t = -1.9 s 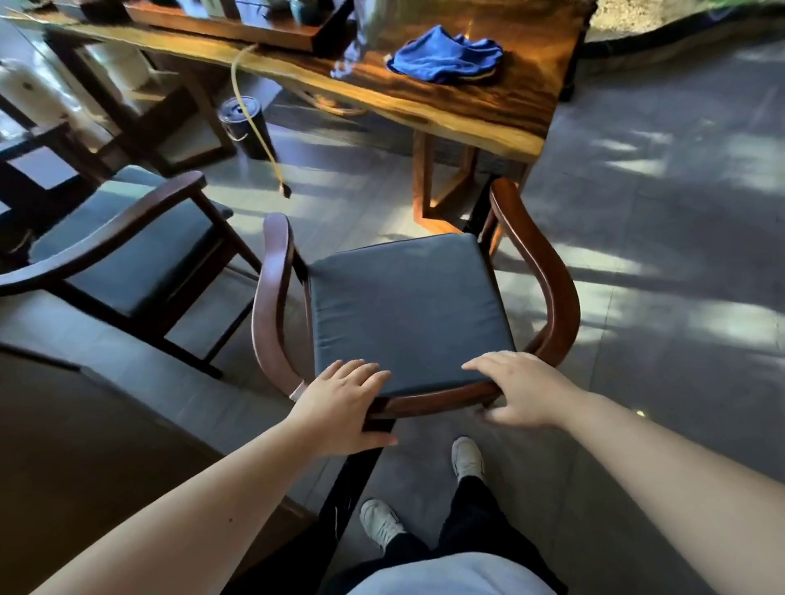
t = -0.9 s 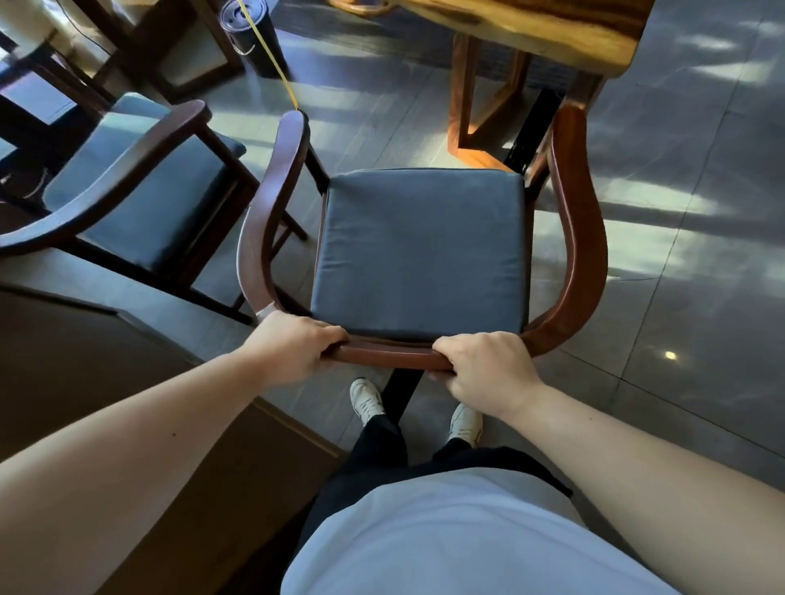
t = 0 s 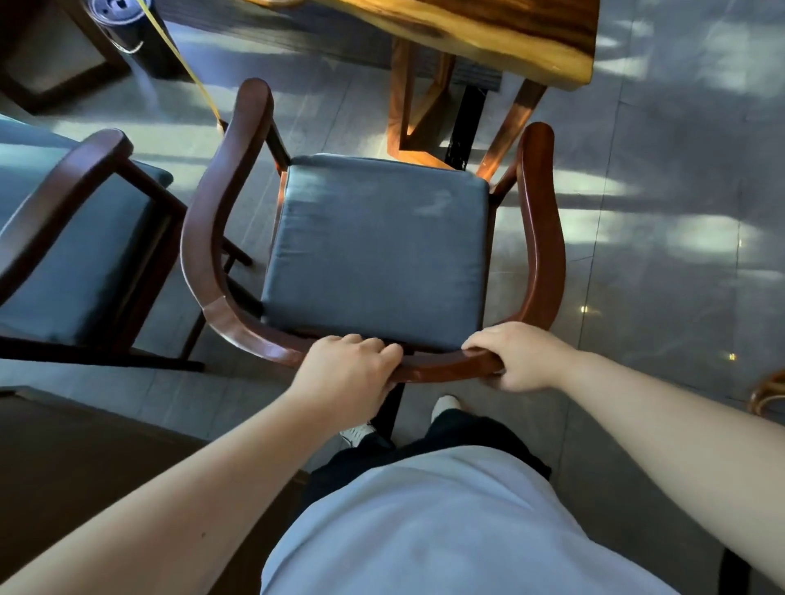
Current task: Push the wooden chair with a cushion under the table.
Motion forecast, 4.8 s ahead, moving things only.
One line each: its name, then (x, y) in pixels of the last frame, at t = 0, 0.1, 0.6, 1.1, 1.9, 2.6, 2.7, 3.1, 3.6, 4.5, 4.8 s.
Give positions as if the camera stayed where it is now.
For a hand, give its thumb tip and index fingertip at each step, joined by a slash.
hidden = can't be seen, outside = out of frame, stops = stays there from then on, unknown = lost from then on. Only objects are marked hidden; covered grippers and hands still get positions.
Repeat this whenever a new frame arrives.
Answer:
wooden armchair with blue cushion: (378, 254) (381, 252) (395, 250) (406, 241) (396, 235) (378, 204) (376, 202) (377, 205) (378, 208) (375, 196) (375, 196)
left hand: (386, 382)/(386, 364) (390, 380)/(397, 366) (419, 376)/(407, 363) (467, 348)/(460, 343) (366, 350)/(374, 337) (272, 255)/(292, 240) (269, 249)/(288, 234) (273, 259)/(283, 236) (288, 256)/(287, 236) (196, 279)/(166, 224) (94, 298)/(48, 253)
right hand: (483, 377)/(466, 359) (493, 373)/(485, 361) (528, 350)/(521, 338) (566, 318)/(553, 310) (464, 357)/(462, 343) (328, 283)/(356, 277) (321, 272)/(351, 266) (404, 292)/(407, 273) (427, 285)/(434, 276) (270, 281)/(237, 221) (201, 271)/(150, 222)

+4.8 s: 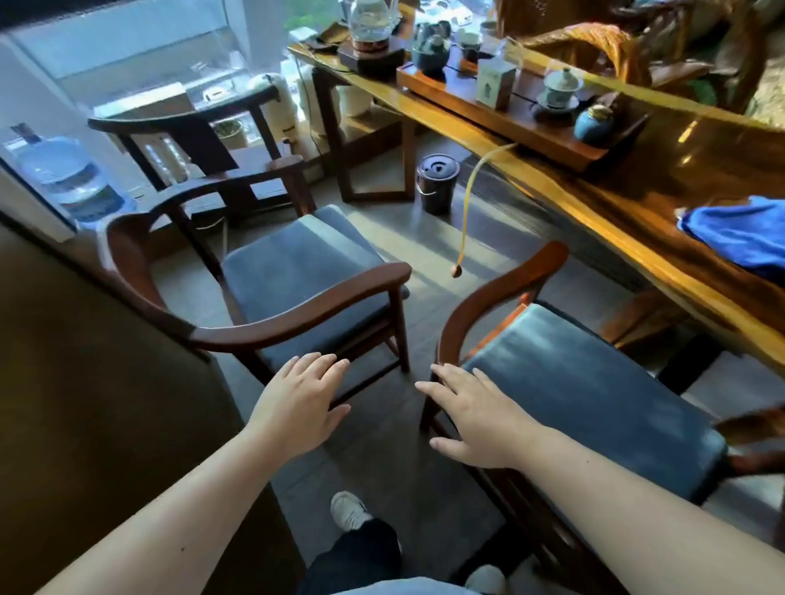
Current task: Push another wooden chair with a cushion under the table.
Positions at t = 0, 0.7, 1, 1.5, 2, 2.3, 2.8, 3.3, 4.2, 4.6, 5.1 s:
wooden armchair with blue cushion: (307, 285) (307, 285) (314, 283) (318, 293) (317, 289) (326, 286) (362, 273) (386, 264) (381, 258) stops
left hand: (349, 406)/(346, 358) (256, 349)/(258, 311) (251, 342)/(250, 306) (236, 351)/(235, 328) (231, 353)/(223, 339) (249, 350)/(242, 338) (289, 319)/(281, 308) (324, 305)/(322, 285) (233, 199)/(246, 193) (255, 176)/(270, 170) (239, 173)/(256, 171)
right hand: (428, 435)/(417, 374) (321, 354)/(312, 316) (305, 333)/(291, 299) (298, 337)/(299, 316) (273, 315)/(312, 312) (292, 313)/(327, 316) (335, 296)/(363, 302) (365, 273)/(394, 280) (260, 236)/(284, 233) (273, 210)/(301, 211) (235, 189)/(265, 197)

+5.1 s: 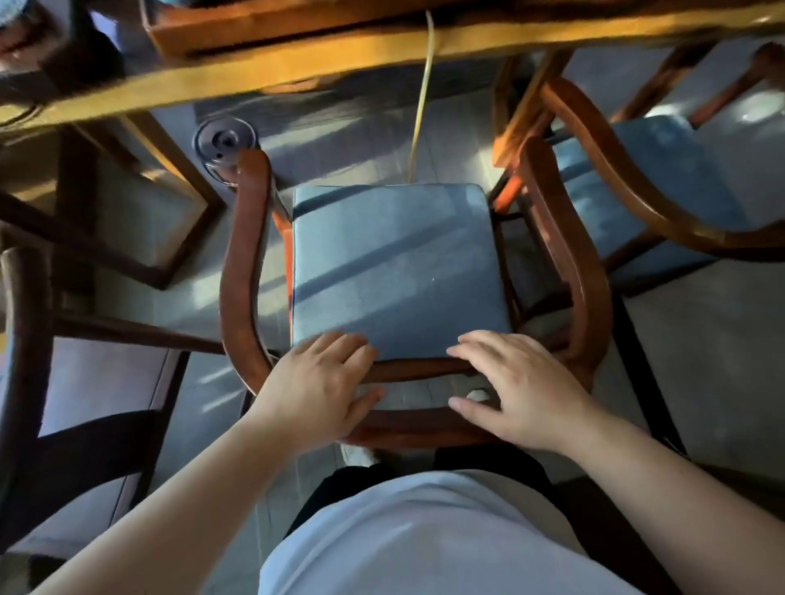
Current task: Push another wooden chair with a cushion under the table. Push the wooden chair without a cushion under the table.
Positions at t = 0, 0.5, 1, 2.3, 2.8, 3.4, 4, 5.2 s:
wooden armchair with blue cushion: (395, 272) (396, 272) (396, 247) (413, 217) (431, 228) (441, 226) (196, 271) (196, 271)
wooden chair without cushion: (83, 429) (83, 429) (83, 429) (83, 429) (83, 429) (83, 429) (83, 429) (1, 457)
left hand: (377, 387)/(365, 356) (404, 446)/(379, 428) (387, 379)/(370, 371) (434, 319)/(416, 302) (453, 342)/(432, 321) (456, 349)/(436, 298) (239, 428)/(192, 379) outside
right hand: (453, 399)/(454, 353) (482, 441)/(481, 411) (467, 381)/(477, 364) (500, 308)/(506, 290) (522, 327)/(530, 307) (529, 345)/(505, 293) (319, 377)/(274, 322) (51, 426)/(40, 420)

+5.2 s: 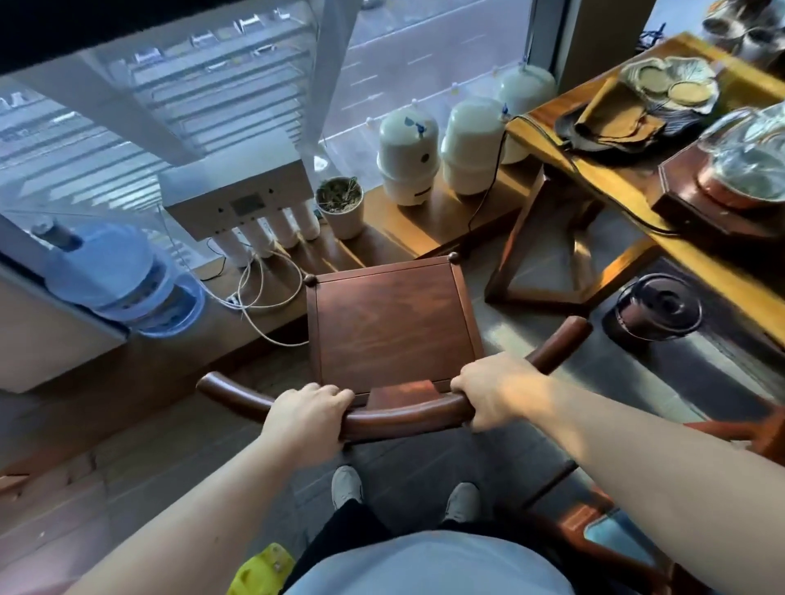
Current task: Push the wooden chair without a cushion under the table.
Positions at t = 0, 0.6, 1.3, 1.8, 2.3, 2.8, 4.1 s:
wooden chair without cushion: (390, 334) (400, 339) (470, 332) (469, 329) (485, 364) (516, 359) (548, 365)
left hand: (343, 435)/(344, 407) (303, 425)/(310, 416) (360, 332)/(369, 329) (357, 318)/(369, 320) (365, 321)/(375, 322) (404, 316)/(420, 305) (469, 335)/(474, 334)
right hand: (470, 423)/(466, 405) (453, 449)/(452, 441) (463, 429)/(469, 425) (444, 422)/(456, 418) (409, 447)/(427, 447) (466, 428)/(478, 430) (540, 463)/(555, 458)

